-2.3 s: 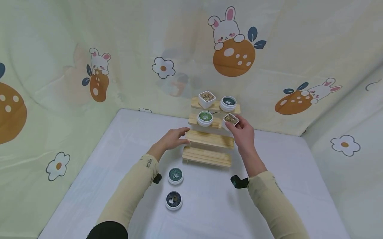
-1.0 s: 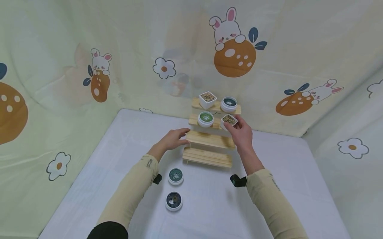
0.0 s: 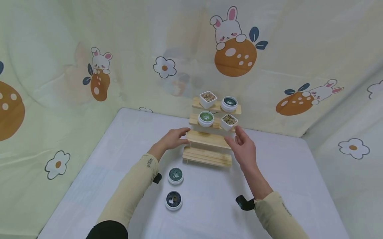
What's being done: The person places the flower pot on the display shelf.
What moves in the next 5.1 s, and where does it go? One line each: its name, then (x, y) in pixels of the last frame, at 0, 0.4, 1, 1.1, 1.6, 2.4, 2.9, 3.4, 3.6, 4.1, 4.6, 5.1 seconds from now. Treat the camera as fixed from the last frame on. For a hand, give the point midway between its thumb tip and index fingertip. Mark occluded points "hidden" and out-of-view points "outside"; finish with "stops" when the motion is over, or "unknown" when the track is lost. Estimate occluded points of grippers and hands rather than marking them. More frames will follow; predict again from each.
round white pot with teal top: (175, 175) (175, 175) (175, 175) (175, 175) (175, 175) (176, 176) (175, 176) (176, 176) (176, 175) (182, 171) (186, 166) (189, 161)
right hand: (236, 130) (219, 142) (194, 162) (191, 164) (186, 168) (183, 172) (182, 171) (182, 171) (182, 171) (188, 168) (193, 162) (195, 157)

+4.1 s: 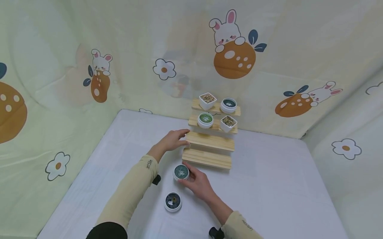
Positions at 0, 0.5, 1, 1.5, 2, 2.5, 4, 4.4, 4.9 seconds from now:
round white pot with teal top: (181, 173) (186, 167) (189, 162) (191, 155) (195, 148) (198, 144) hidden (203, 137) (203, 137)
right hand: (187, 169) (192, 163) (194, 158) (198, 152) (203, 145) (205, 141) unknown

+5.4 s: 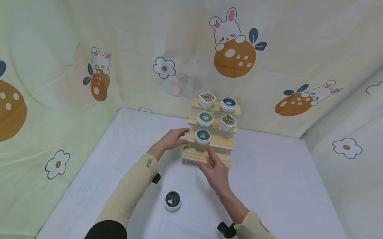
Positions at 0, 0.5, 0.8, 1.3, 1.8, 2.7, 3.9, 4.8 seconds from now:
round white pot with black top: (173, 200) (173, 200) (173, 200) (173, 200) (173, 200) (173, 200) (180, 189) (200, 166)
right hand: (208, 152) (193, 170) (186, 179) (178, 192) (178, 195) (179, 195) (186, 184) (207, 163)

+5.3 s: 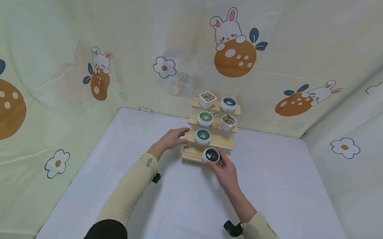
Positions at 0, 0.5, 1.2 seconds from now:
round white pot with black top: (211, 155) (222, 146) hidden
right hand: (218, 153) (228, 143) unknown

